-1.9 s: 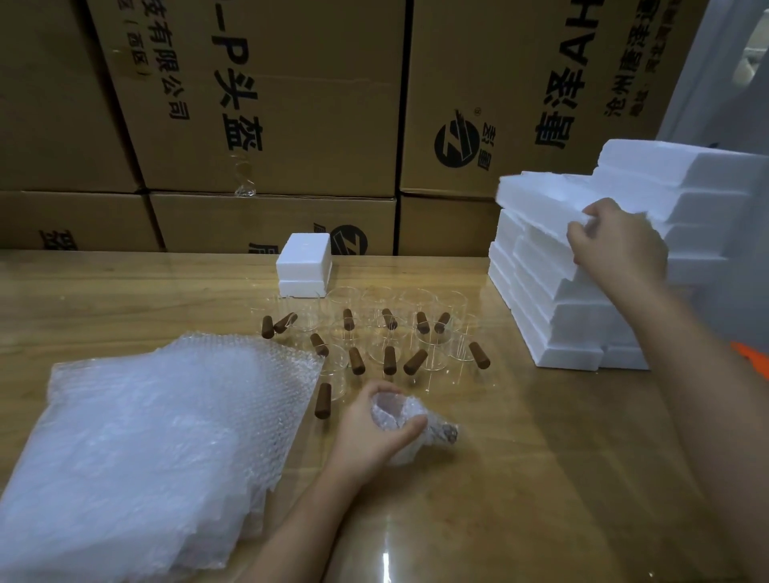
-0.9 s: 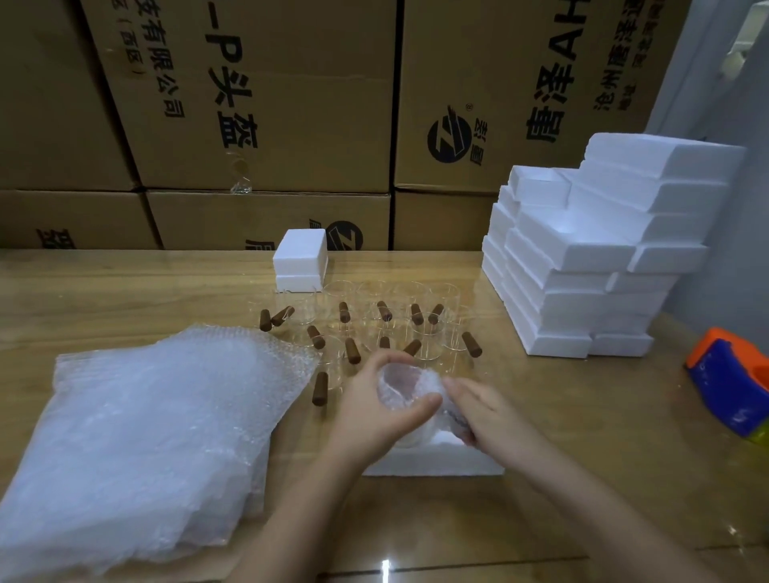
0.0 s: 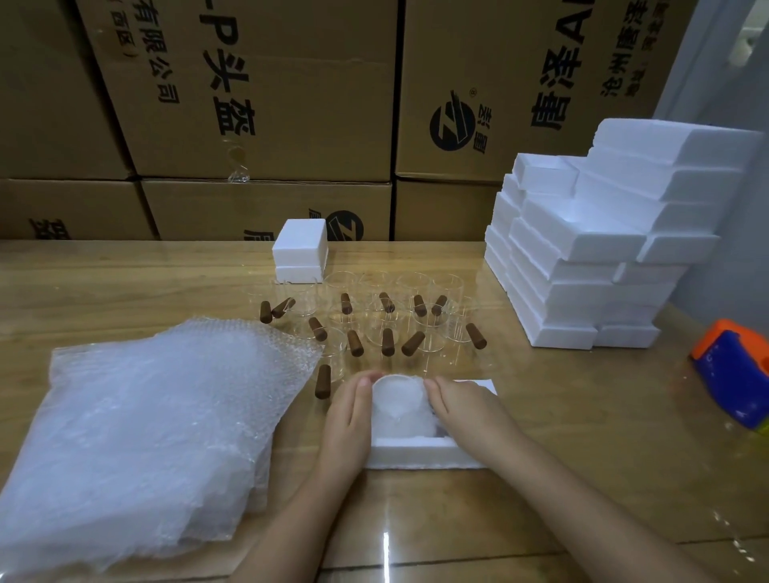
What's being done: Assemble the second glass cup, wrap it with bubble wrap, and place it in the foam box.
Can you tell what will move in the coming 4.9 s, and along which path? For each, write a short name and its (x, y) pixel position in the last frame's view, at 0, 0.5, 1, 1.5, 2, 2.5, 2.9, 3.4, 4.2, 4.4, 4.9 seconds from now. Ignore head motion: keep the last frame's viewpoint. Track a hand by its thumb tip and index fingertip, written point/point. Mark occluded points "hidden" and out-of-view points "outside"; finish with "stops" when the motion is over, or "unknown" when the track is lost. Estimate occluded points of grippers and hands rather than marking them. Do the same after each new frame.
white foam box base: (429, 447) (429, 447) (429, 447) (429, 447) (429, 447) (429, 447) (429, 447) (429, 447) (429, 447) (429, 447) (446, 455)
white foam box lid: (676, 142) (676, 142) (676, 142) (676, 142) (657, 133) (664, 129) (628, 103) (457, 350) (439, 395) stops
left hand: (364, 379)/(389, 375) (370, 383)/(386, 378) (346, 374)/(368, 367) (363, 399)/(369, 382) (362, 398)/(370, 383) (364, 399)/(371, 383) (363, 393)/(369, 379) (344, 375)/(358, 362) (371, 389)/(369, 366) stops
right hand: (428, 377)/(434, 400) (387, 426)/(396, 359) (390, 423)/(390, 367) (445, 345)/(443, 308) (660, 152)/(681, 105) (658, 169)/(681, 110) (631, 139)/(664, 84) (523, 312)/(510, 344) (485, 349)/(479, 371) (484, 348)/(478, 373) (478, 369)/(470, 384)

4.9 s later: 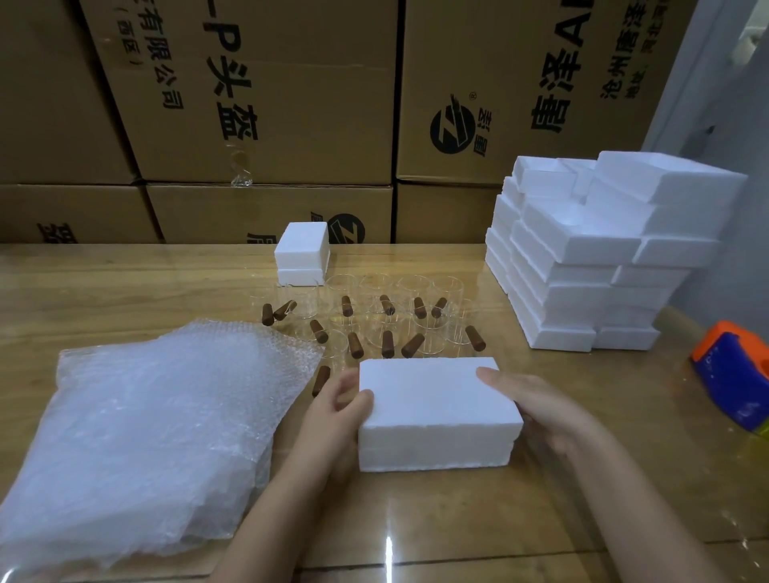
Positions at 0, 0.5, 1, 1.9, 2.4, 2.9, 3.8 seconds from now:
white foam box base: (435, 454) (440, 462) (449, 321) (348, 284) (329, 256) (284, 222) (302, 236)
white foam box lid: (437, 397) (444, 397) (465, 391) (371, 238) (342, 223) (279, 192) (299, 203)
left hand: (370, 391)/(371, 371) (395, 384)/(385, 400) (412, 410)/(364, 291) (356, 261)/(332, 219) (325, 298)/(343, 238) (262, 251)/(272, 204) (288, 254)/(293, 210)
right hand: (476, 371)/(469, 386) (482, 372)/(472, 391) (531, 366)/(510, 301) (381, 261)/(400, 264) (358, 224)/(366, 255) (403, 379)/(397, 384) (399, 371)/(400, 383)

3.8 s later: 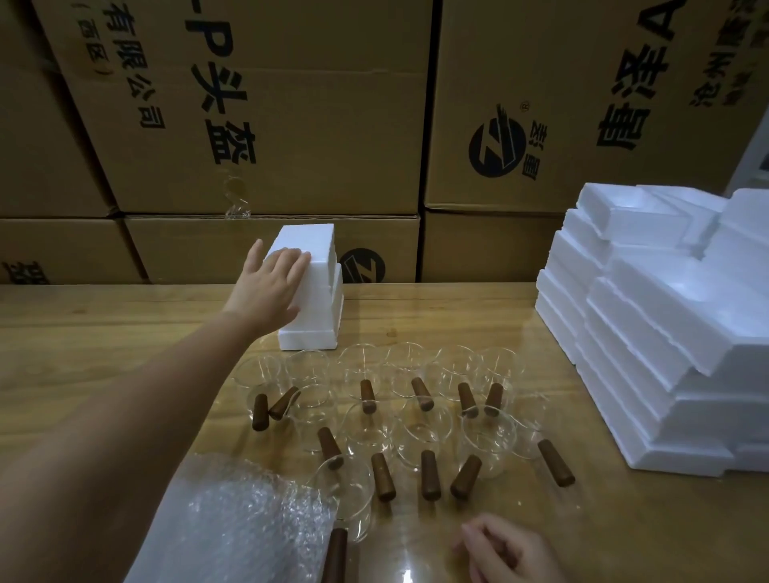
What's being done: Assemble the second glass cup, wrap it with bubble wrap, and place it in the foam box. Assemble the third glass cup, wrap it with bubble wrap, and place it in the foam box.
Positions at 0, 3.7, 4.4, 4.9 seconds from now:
white foam box base: (308, 301) (295, 328) stops
white foam box lid: (304, 250) (293, 283) stops
glass cup with wooden handle: (342, 505) (375, 535) (428, 505) (427, 501)
left hand: (290, 312)/(298, 256) outside (438, 563)/(428, 512) outside/(403, 495)
right hand: (451, 533)/(457, 568) (402, 552)/(397, 562) (486, 511)/(501, 523) (483, 511)/(473, 548)

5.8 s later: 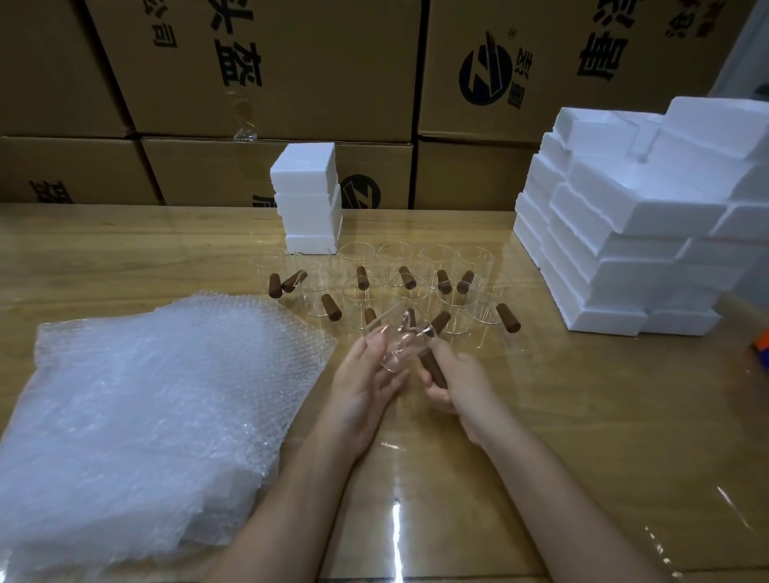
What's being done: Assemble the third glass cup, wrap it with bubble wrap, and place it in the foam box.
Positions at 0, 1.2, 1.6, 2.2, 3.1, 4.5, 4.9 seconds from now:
glass cup with wooden handle: (402, 340) (388, 364) (366, 364) (384, 360) (375, 362) (393, 356) (406, 368)
left hand: (389, 335)/(403, 327) (351, 336)/(389, 345) (334, 337)/(378, 340) (358, 337)/(402, 344) (340, 337)/(387, 351) (374, 330)/(398, 339) (383, 330)/(413, 320)
right hand: (428, 335)/(424, 380) (415, 339)/(407, 309) (377, 375)/(373, 329) (378, 366)/(380, 309) (373, 379)/(372, 334) (386, 357)/(386, 307) (399, 360)/(408, 320)

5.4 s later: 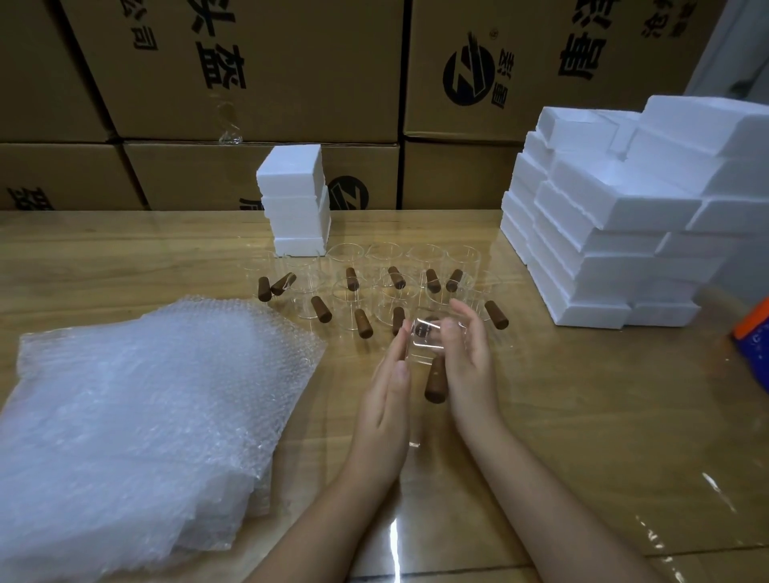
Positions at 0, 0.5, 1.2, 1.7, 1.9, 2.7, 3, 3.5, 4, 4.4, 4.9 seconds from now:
glass cup with wooden handle: (434, 345) (405, 359) (433, 343) (398, 364) (391, 367) (391, 384) (388, 370) (391, 366) (388, 370) (383, 383) (386, 374)
left hand: (406, 360)/(411, 324) (379, 349)/(382, 314) (423, 365)/(406, 320) (406, 354)/(392, 314) (390, 352)/(398, 336) (382, 347)/(419, 353) (366, 346)/(401, 358) (409, 367)/(387, 342) (376, 345)/(416, 366) (372, 337)/(412, 390) (403, 352)/(397, 368)
right hand: (441, 321)/(441, 300) (406, 341)/(407, 310) (439, 319)/(431, 310) (408, 343)/(393, 338) (406, 348)/(395, 347) (387, 382)/(385, 349) (400, 352)/(386, 342) (410, 338)/(374, 359) (382, 363)/(387, 304) (384, 372)/(370, 336) (411, 343)/(392, 328)

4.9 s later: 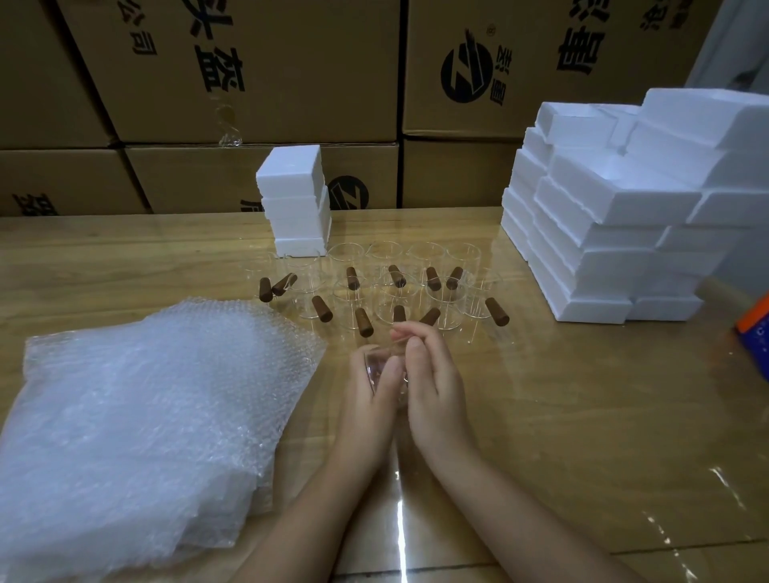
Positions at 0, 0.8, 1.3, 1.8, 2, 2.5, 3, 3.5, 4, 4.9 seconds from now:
glass cup with wooden handle: (386, 371) (381, 367) (386, 358) (392, 364) (406, 368) (405, 351) (461, 285) (513, 327) (531, 331) (472, 393)
bubble wrap sheet: (225, 380) (225, 380) (225, 380) (225, 380) (225, 380) (225, 380) (234, 387) (382, 436) (378, 425) (428, 420)
left hand: (402, 349)/(397, 366) (338, 338)/(395, 357) (342, 342)/(397, 367) (342, 346)/(379, 359) (371, 346)/(383, 386) (371, 350)/(367, 321) (307, 398)/(330, 380) (422, 523)/(406, 508) (436, 435)/(430, 443) (538, 448)/(521, 454)
right hand: (410, 341)/(391, 326) (404, 347)/(397, 313) (404, 341)/(397, 331) (418, 331)/(411, 340) (436, 325)/(425, 337) (416, 340)/(413, 351) (486, 282)/(472, 303) (538, 328)/(527, 346) (557, 336)/(544, 350) (482, 421)/(466, 406)

